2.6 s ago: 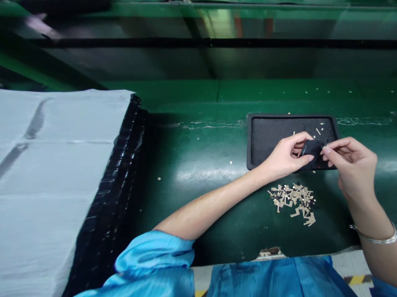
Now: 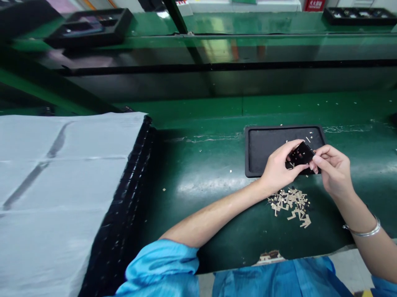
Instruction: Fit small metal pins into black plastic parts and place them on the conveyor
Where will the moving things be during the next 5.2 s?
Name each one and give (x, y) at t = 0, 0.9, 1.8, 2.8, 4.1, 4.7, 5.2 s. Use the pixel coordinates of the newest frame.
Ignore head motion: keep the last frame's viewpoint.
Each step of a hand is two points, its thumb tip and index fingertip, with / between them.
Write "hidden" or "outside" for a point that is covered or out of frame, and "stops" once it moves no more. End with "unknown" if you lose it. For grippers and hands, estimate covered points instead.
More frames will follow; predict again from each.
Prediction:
black plastic part: (301, 154) (299, 156) (303, 160) (302, 150) (289, 95) stops
left hand: (309, 166)/(305, 144) (308, 165)/(309, 142) (314, 171)/(312, 148) (308, 159)/(304, 139) (272, 152)/(275, 155) (286, 159)/(283, 159) (280, 156)/(277, 158)
right hand: (311, 157)/(314, 159) (316, 152)/(316, 156) (315, 154)/(317, 158) (316, 153)/(313, 157) (300, 158)/(297, 161) (289, 158)/(290, 159) (293, 154)/(295, 158)

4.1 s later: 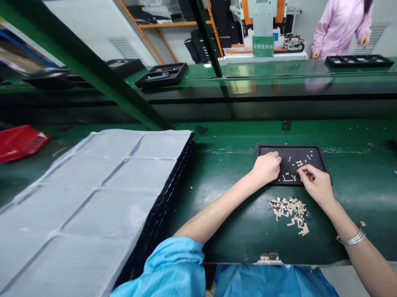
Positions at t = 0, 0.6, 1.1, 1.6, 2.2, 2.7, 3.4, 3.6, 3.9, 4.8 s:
left hand: (277, 165)/(280, 168) (288, 171)/(286, 171) (283, 168)/(280, 170) (280, 166)/(281, 170) (288, 171)/(287, 175) (286, 171)/(289, 175) (287, 174)/(289, 179) (287, 174)/(289, 180) (287, 175)/(288, 180) (286, 172)/(290, 175)
right hand: (300, 171)/(298, 174) (291, 170)/(292, 172) (294, 167)/(296, 171) (294, 169)/(295, 173) (291, 170)/(292, 173) (289, 172)/(287, 171) (291, 173)/(289, 176) (291, 174)/(289, 176) (293, 172)/(290, 176) (292, 173)/(290, 172)

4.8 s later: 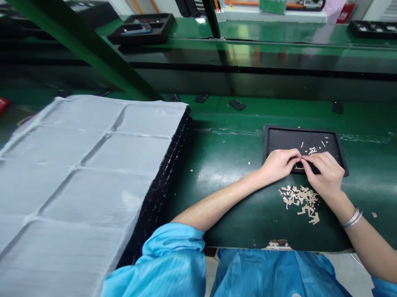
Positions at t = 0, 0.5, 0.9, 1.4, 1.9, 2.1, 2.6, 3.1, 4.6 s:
black plastic part: (202, 97) (202, 97) (202, 97) (202, 97) (202, 97) (202, 97) (202, 97) (227, 63) (306, 154)
small metal pin: (301, 158) (316, 151) (302, 160) (299, 164) hidden hidden hidden hidden hidden
left hand: (298, 159)/(301, 163) (300, 153)/(297, 158) (301, 157)/(294, 162) (304, 160)/(294, 166) (265, 118)/(265, 117) (230, 104)/(223, 97) (222, 101)/(218, 101) (231, 98)/(227, 92) (312, 155)/(302, 151)
right hand: (304, 160)/(302, 160) (317, 154)/(314, 154) (307, 161)/(305, 162) (303, 166)/(301, 167) (304, 165)/(305, 166) (305, 165)/(305, 167) (303, 165)/(303, 167) (303, 166)/(300, 168) (316, 153)/(319, 156)

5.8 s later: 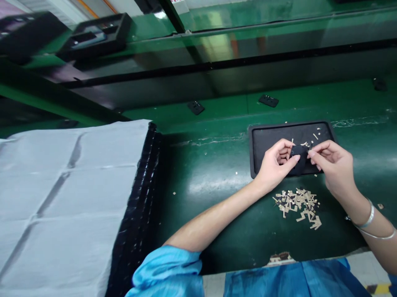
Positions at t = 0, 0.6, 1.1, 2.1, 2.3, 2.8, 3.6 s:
left hand: (304, 157)/(296, 153) (307, 157)/(294, 153) (308, 158)/(294, 153) (307, 157)/(295, 153) (307, 156)/(294, 152) (304, 155)/(295, 150) (313, 169)/(306, 143)

